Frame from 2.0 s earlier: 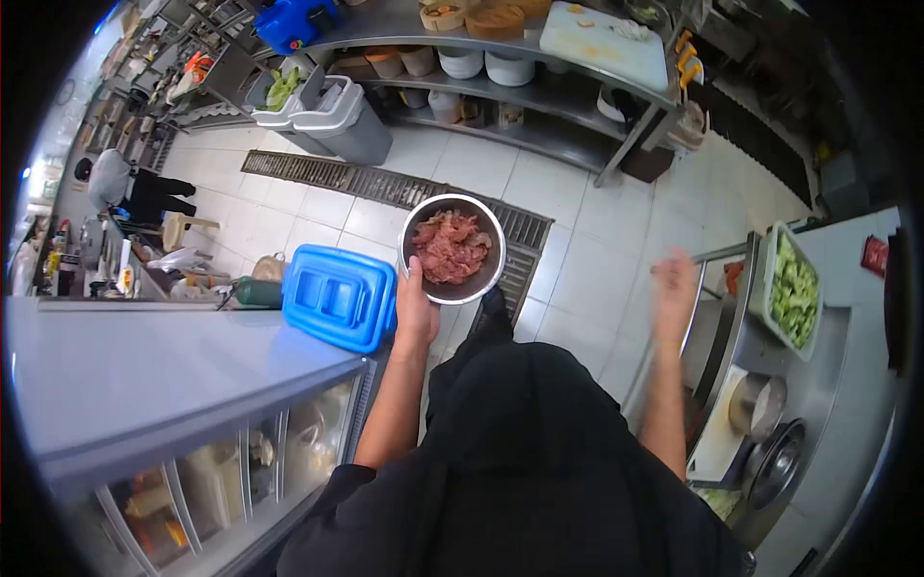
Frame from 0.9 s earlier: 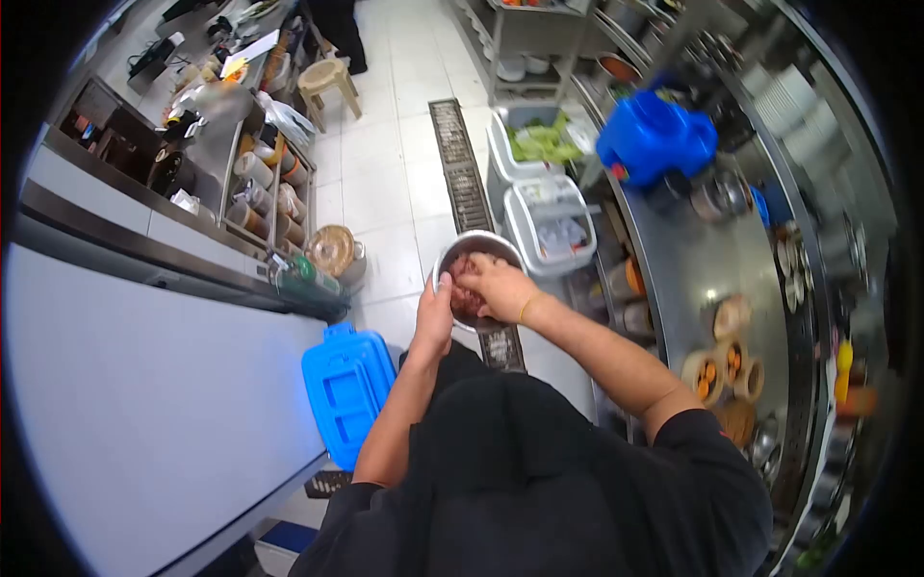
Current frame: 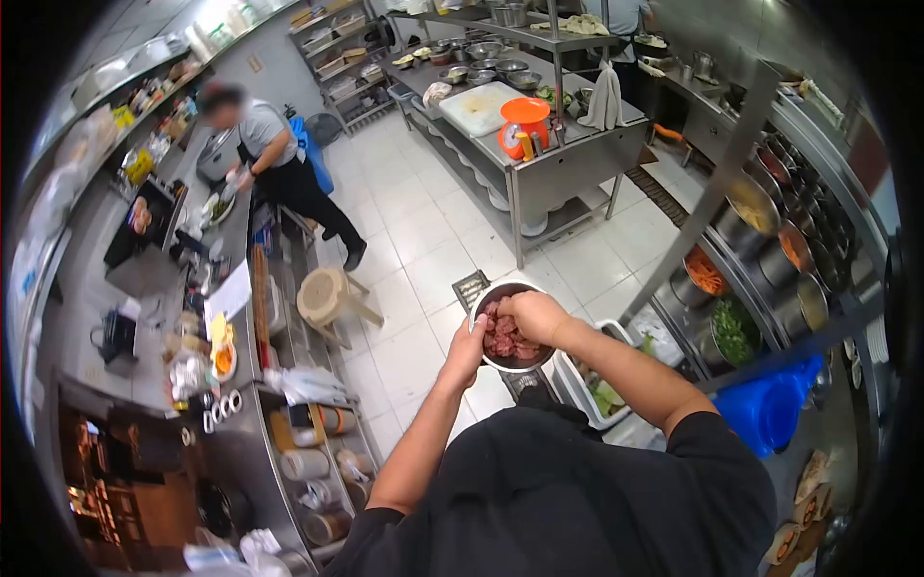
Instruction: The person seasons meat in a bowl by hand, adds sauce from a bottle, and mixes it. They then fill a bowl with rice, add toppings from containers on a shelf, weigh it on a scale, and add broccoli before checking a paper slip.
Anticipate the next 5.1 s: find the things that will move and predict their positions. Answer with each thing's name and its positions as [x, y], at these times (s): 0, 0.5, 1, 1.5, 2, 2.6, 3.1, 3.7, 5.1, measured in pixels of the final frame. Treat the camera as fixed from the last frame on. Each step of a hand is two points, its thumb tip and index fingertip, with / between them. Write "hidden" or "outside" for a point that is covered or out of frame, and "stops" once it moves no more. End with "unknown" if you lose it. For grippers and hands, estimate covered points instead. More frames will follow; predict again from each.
steel bowl of raw meat: [514, 326] [505, 115] [515, 105] [508, 100] [512, 101] [525, 116] [594, 178] [623, 114] [645, 71]
left hand: [482, 315]/[489, 310] [485, 112]/[493, 113] [500, 101]/[504, 104] [490, 94]/[494, 101] [499, 108]/[503, 110] [506, 113]/[508, 118] [566, 151]/[565, 159] [581, 92]/[583, 101] [610, 49]/[615, 65]
right hand: [512, 321]/[497, 313] [542, 157]/[543, 144] [522, 155]/[530, 150] [514, 109]/[521, 110] [505, 110]/[511, 100] [522, 123]/[525, 116] [640, 104]/[648, 104] unknown

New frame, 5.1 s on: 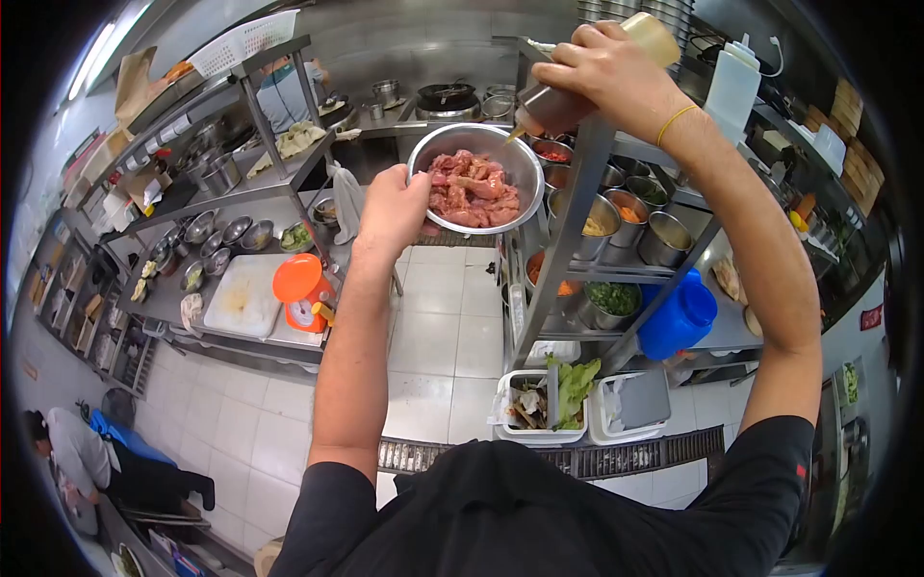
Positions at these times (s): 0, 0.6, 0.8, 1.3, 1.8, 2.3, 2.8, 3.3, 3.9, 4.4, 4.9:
steel bowl of raw meat: [475, 179] [499, 140] [475, 204] [423, 313] [444, 309] [469, 307] [474, 304] [432, 354] [275, 401] [186, 388] [166, 333]
squeeze bottle of brown sauce: [595, 75] [661, 60] [673, 77] hidden hidden hidden hidden hidden hidden hidden hidden
left hand: [425, 174]/[431, 188] [439, 150]/[453, 160] [429, 219]/[440, 222] [410, 332]/[409, 334] [431, 322]/[432, 323] [457, 317]/[457, 314] [464, 312]/[464, 307] [420, 346]/[426, 351] [272, 409]/[277, 402] [188, 398]/[191, 393] [166, 346]/[171, 342]
right hand: [583, 89]/[543, 70] [646, 66]/[652, 36] [652, 55]/[660, 49] [480, 281]/[483, 268] [518, 317]/[523, 323] [518, 321]/[519, 326] [490, 305]/[491, 304] [430, 362]/[428, 350] [279, 413]/[276, 410] [202, 398]/[196, 396] [176, 348]/[175, 347]

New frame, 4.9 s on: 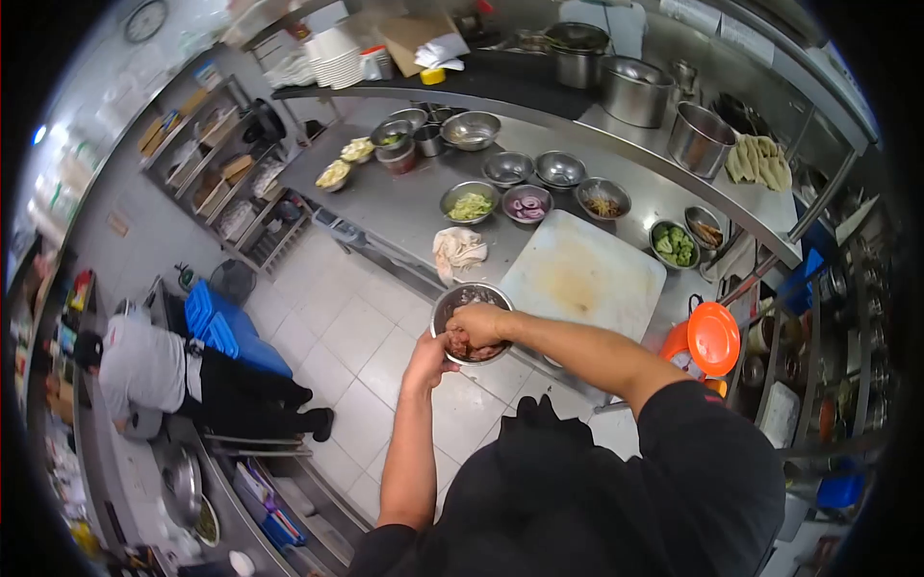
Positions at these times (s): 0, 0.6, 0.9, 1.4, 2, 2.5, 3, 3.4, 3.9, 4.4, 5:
steel bowl of raw meat: [472, 323] [445, 220] [418, 193] [438, 168] [443, 162] stops
stained white cloth: [459, 251] [459, 251] [459, 251] [459, 251] [474, 255] stops
left hand: [453, 337]/[457, 327] [423, 225]/[429, 220] [400, 199]/[407, 192] [423, 171]/[426, 172] [464, 255]/[469, 244] [466, 306]/[483, 294] [546, 352]/[537, 359] [542, 346]/[544, 348] [487, 398]/[483, 402] [623, 182]/[622, 190] [619, 161]/[614, 157]
right hand: [466, 342]/[460, 336] [447, 223]/[441, 216] [415, 203]/[404, 197] [472, 178]/[478, 172] [554, 365]/[568, 365] [492, 473]/[498, 477] [454, 471]/[458, 475] [422, 468]/[424, 472] [424, 513]/[420, 512] [466, 524]/[466, 524] [478, 516]/[479, 519]

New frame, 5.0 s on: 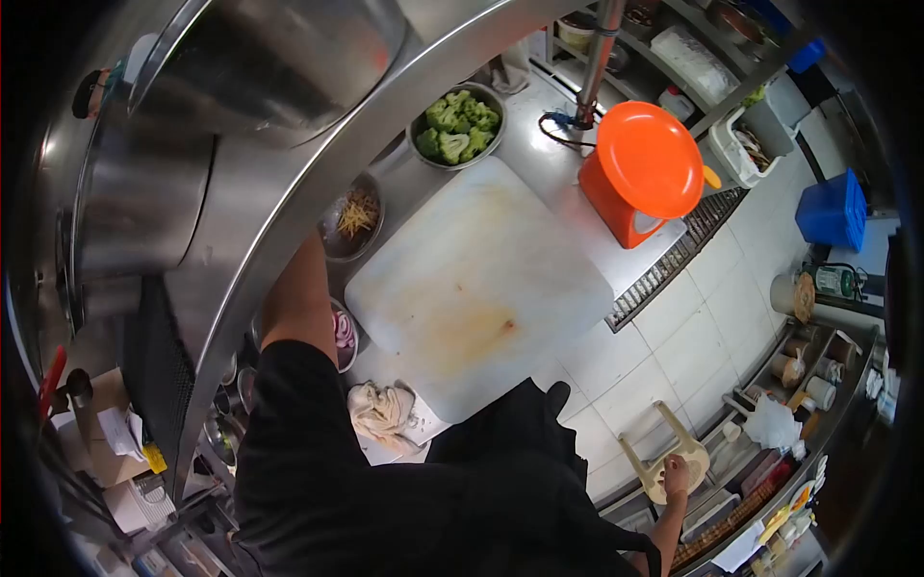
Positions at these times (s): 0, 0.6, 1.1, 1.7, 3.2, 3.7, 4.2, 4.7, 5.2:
empty steel bowl: [286, 260] [284, 257] [246, 316] [249, 317] [479, 303] stops
empty steel bowl: [274, 331] [274, 331] [274, 331] [256, 322] [481, 307] stops
steel bowl of shredded green vegetables: [316, 403] [316, 403] [316, 403] [316, 403] [272, 305] stops
small white dish: hidden hidden hidden hidden [148, 518] [148, 518] [146, 520] [138, 495] [206, 547]
left hand: [291, 158]/[285, 161] [246, 251]/[234, 243] [237, 332]/[226, 323] [244, 337]/[240, 334] [295, 326]/[289, 320] [174, 548]/[168, 547] [159, 536]/[150, 532] [147, 518]/[147, 513] [208, 570]/[206, 567]
right hand: [666, 459]/[667, 455] [664, 446]/[665, 441] [662, 477]/[662, 473] [676, 452]/[676, 448] [573, 471]/[575, 465] [542, 446]/[544, 442] [539, 446]/[550, 441] [555, 463]/[559, 451] [538, 459]/[545, 450]

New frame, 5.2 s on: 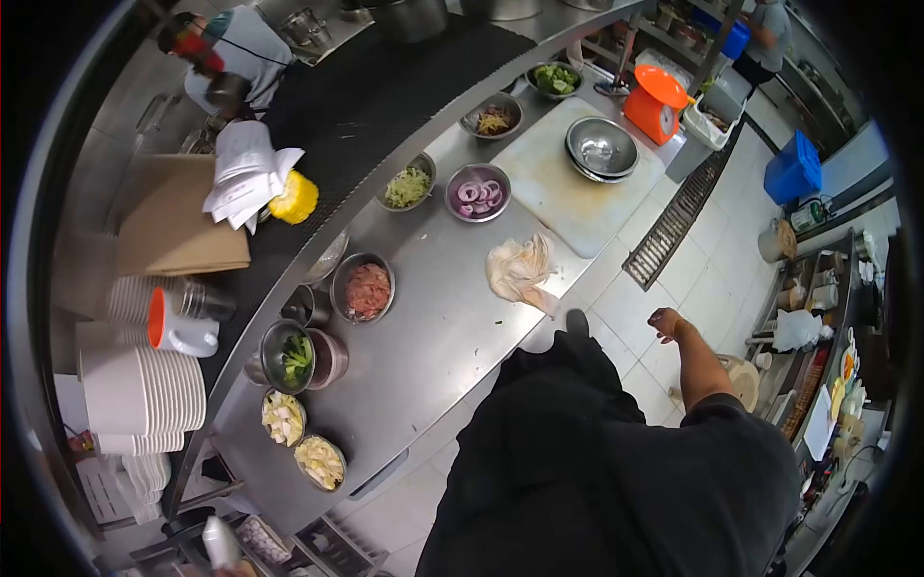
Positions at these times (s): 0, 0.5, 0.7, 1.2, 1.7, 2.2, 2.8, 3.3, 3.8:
small white dish: [221, 542] [431, 167] hidden hidden hidden hidden hidden hidden hidden
small white dish: hidden hidden hidden hidden [129, 528] [128, 492] [226, 558] [410, 245] hidden
left hand: [227, 563]/[222, 561] [452, 174]/[435, 178] [437, 120]/[426, 122] [454, 153]/[449, 151] [218, 513]/[212, 521] [146, 494]/[147, 490] outside [411, 307]/[406, 301] [413, 193]/[410, 190]
right hand: [647, 321]/[647, 320] [676, 294]/[674, 296] [698, 311]/[697, 314] [690, 341]/[688, 342] [591, 251]/[590, 254] [646, 317]/[646, 311] [487, 204]/[495, 204] [406, 155]/[400, 147] [457, 156]/[465, 160]

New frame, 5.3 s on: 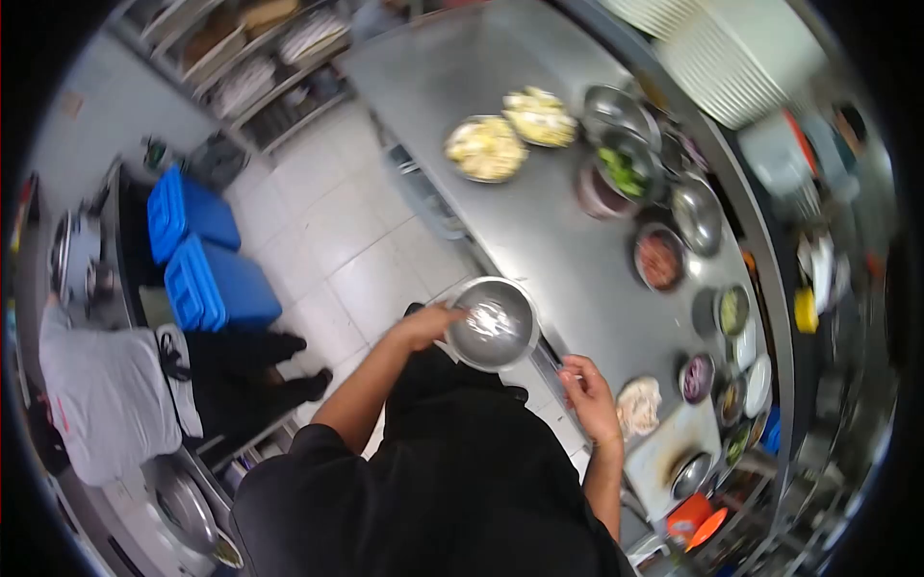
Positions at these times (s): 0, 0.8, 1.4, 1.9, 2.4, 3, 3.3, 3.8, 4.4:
empty steel bowl: [491, 323] [415, 260] [422, 247] [428, 236] [427, 237] [425, 237] [423, 236] [419, 240] hidden
small steel scoop bowl: hidden [509, 165] [515, 160] [509, 157] [496, 154] [454, 180] [488, 150] hidden hidden
left hand: [472, 310]/[471, 312] [377, 253]/[374, 249] unknown
right hand: [561, 375]/[563, 361] [482, 181]/[492, 176] [512, 159]/[522, 150] [503, 164]/[506, 153] [494, 156]/[501, 150] [458, 181]/[465, 182] [484, 157]/[497, 151] [425, 172]/[440, 156] [486, 166]/[499, 153]

